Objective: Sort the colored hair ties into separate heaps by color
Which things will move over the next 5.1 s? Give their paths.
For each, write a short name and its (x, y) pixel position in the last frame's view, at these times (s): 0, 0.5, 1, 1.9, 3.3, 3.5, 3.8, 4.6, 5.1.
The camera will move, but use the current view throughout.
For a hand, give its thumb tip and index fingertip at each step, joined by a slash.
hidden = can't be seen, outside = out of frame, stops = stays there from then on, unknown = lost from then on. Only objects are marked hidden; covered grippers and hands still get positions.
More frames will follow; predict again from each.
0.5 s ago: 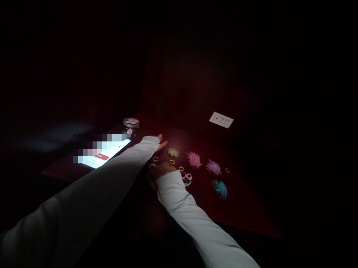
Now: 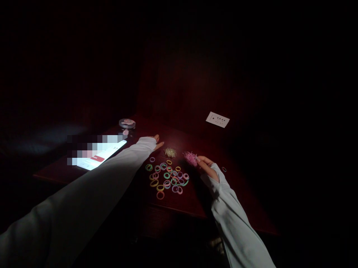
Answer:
left hand: (162, 142)/(157, 142) (162, 142)/(157, 142) (162, 142)/(157, 143) (162, 143)/(158, 143) (162, 142)/(158, 142) (162, 142)/(158, 142) (159, 141)/(157, 141) (159, 161)/(158, 158) (162, 165)/(161, 163)
right hand: (195, 156)/(194, 160) (218, 155)/(219, 160) (201, 162)/(200, 154) (175, 170)/(175, 169) (215, 181)/(214, 184) (208, 184)/(206, 186) (195, 191)/(197, 196) (171, 180)/(182, 181) (169, 174)/(178, 178)

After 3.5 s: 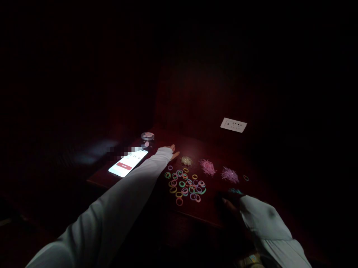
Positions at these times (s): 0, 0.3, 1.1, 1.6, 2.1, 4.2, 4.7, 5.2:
left hand: (177, 152)/(174, 152) (175, 151)/(173, 151) (176, 171)/(174, 167) (179, 174)/(178, 172) (178, 173)/(180, 171) (175, 175)/(175, 176) (176, 174)/(178, 168) (182, 176)/(182, 175)
right hand: (225, 194)/(224, 197) (213, 201)/(215, 206) (188, 188)/(198, 190) (185, 182)/(194, 187) (188, 177)/(189, 179) unknown

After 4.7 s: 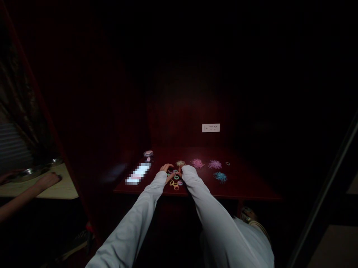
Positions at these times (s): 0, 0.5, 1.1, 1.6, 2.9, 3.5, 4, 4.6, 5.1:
left hand: (174, 174)/(174, 169) (177, 173)/(178, 173) (178, 173)/(176, 177) (179, 173)/(176, 176) (180, 175)/(177, 177) (179, 178)/(177, 179) (179, 176)/(176, 177) (178, 173)/(176, 176) (178, 173)/(176, 174)

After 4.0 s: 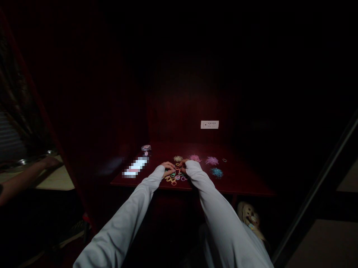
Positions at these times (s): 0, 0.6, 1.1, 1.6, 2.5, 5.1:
left hand: (177, 170)/(174, 172) (175, 168)/(174, 170) (175, 167)/(174, 168) (171, 161)/(171, 166) (172, 161)/(170, 167) (176, 175)/(179, 167)
right hand: (181, 169)/(180, 167) (174, 171)/(175, 169) (176, 167)/(177, 168) (213, 162)/(210, 162) (215, 168)/(216, 167) (183, 178)/(181, 166)

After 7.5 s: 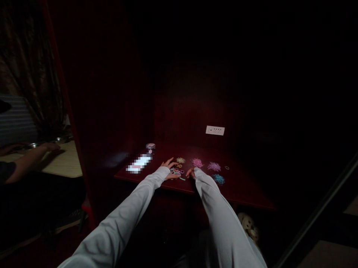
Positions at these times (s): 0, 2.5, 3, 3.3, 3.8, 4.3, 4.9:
large mint green hair tie: (182, 179) hidden (182, 177) (188, 174) (201, 165) (196, 171) (191, 173)
left hand: (178, 177)/(178, 164) (177, 172)/(179, 170) (181, 177)/(178, 175) (180, 176)/(177, 175) stops

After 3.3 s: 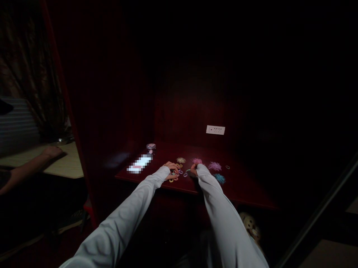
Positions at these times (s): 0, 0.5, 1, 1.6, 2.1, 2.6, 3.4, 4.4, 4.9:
large mint green hair tie: (188, 173) (201, 165) (196, 171) (191, 173) (191, 173) (191, 173) (191, 173) (191, 173) hidden
left hand: (181, 176)/(178, 175) (180, 173)/(179, 170) (180, 173)/(179, 171) (179, 173)/(178, 172) (171, 167)/(176, 162) (179, 172)/(179, 171) (178, 171)/(176, 171) (176, 170)/(175, 171) (170, 160)/(171, 162)

